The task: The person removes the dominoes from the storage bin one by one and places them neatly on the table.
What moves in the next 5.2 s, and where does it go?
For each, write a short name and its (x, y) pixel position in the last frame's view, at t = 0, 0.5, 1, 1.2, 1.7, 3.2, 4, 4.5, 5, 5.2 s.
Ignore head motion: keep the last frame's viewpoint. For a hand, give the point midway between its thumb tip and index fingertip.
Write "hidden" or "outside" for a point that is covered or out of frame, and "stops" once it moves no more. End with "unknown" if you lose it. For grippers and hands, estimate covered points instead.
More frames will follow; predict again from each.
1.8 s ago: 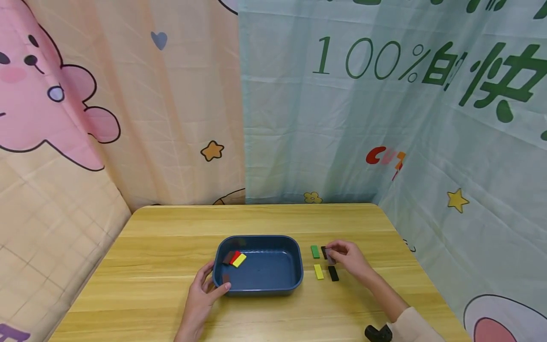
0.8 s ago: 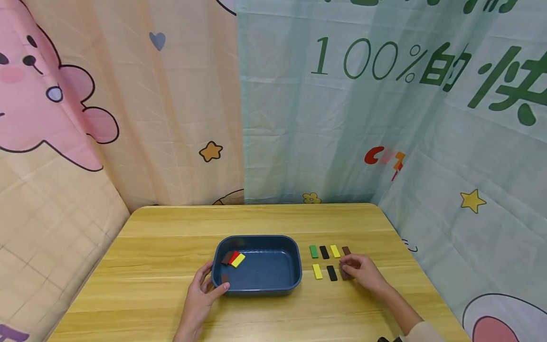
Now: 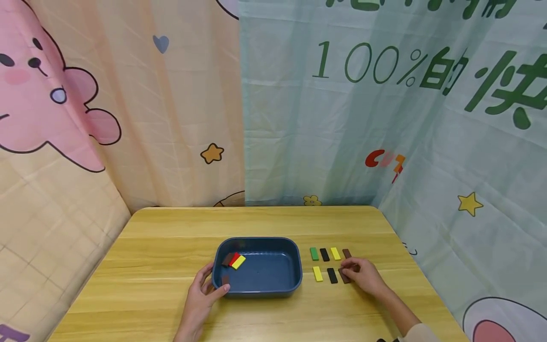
right hand: (342, 270) (340, 264) (336, 257) (331, 256) (314, 256) (248, 253) (223, 275) (227, 284) stops

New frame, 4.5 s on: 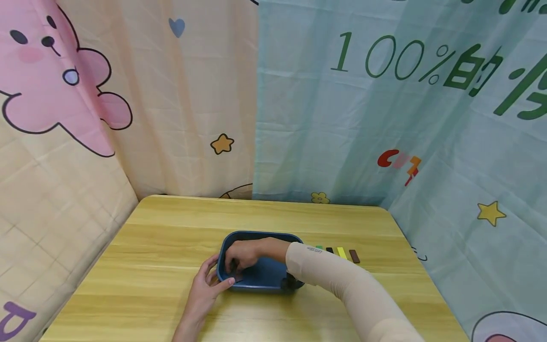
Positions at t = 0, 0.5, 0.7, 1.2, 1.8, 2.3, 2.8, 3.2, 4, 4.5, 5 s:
brown domino: (234, 274) (238, 275) (238, 275) (236, 270) (249, 254) (266, 244) (275, 237) (282, 234) (320, 240) (340, 255) (351, 262)
right hand: (231, 277) (234, 278) (235, 279) (236, 272) (248, 259) (267, 247) (274, 241) (281, 239) (319, 246) (340, 260) (349, 269)

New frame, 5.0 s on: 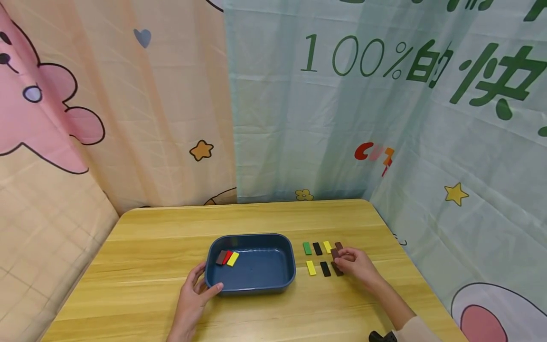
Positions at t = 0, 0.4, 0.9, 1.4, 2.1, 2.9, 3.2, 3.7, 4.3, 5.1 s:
brown domino: (336, 254) (347, 260) (347, 265) (347, 266) (350, 272) hidden hidden hidden hidden hidden
right hand: (335, 260) (346, 267) (349, 272) (349, 270) (335, 259) (311, 261) (303, 259) (289, 254) (279, 253) (258, 254)

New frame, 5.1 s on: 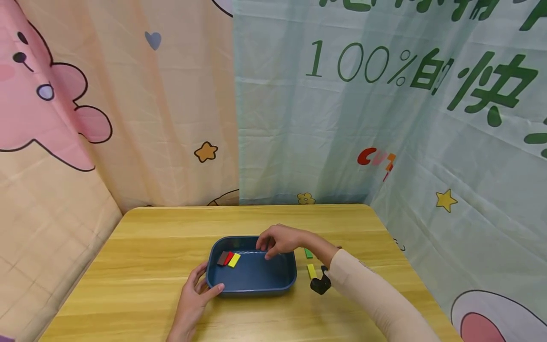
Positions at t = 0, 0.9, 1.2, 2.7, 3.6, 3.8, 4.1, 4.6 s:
brown domino: (222, 257) (222, 257) (222, 258) (228, 259) (246, 248) (250, 247) (258, 245) (272, 242)
right hand: (259, 255) (226, 256) (220, 262) (224, 261) (241, 250) (246, 250) (254, 249) (267, 246)

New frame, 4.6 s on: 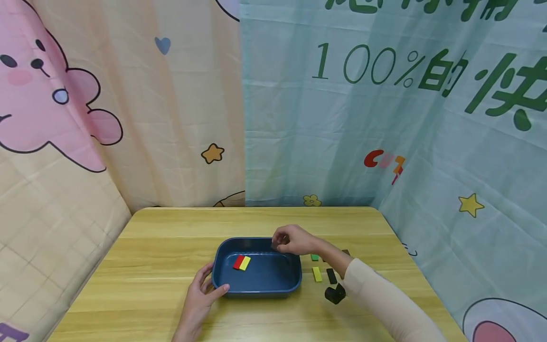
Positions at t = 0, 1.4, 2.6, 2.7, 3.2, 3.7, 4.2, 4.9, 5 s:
brown domino: (277, 244) (314, 268) (323, 297) stops
right hand: (272, 248) (311, 267) (321, 295) (321, 296) (320, 291) (315, 279) (301, 261) (282, 253) (279, 253)

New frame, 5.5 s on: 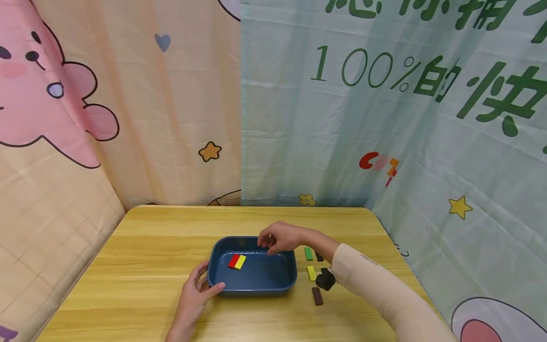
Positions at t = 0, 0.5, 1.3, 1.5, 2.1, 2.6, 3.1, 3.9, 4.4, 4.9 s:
red domino: (234, 260) (234, 260) (234, 260) (233, 262) (234, 263) (231, 263) (230, 257) (242, 248) (262, 245) (276, 245)
right hand: (261, 252) (247, 253) (233, 260) (229, 262) (229, 267) (229, 266) (228, 260) (237, 247) (259, 243) (273, 243)

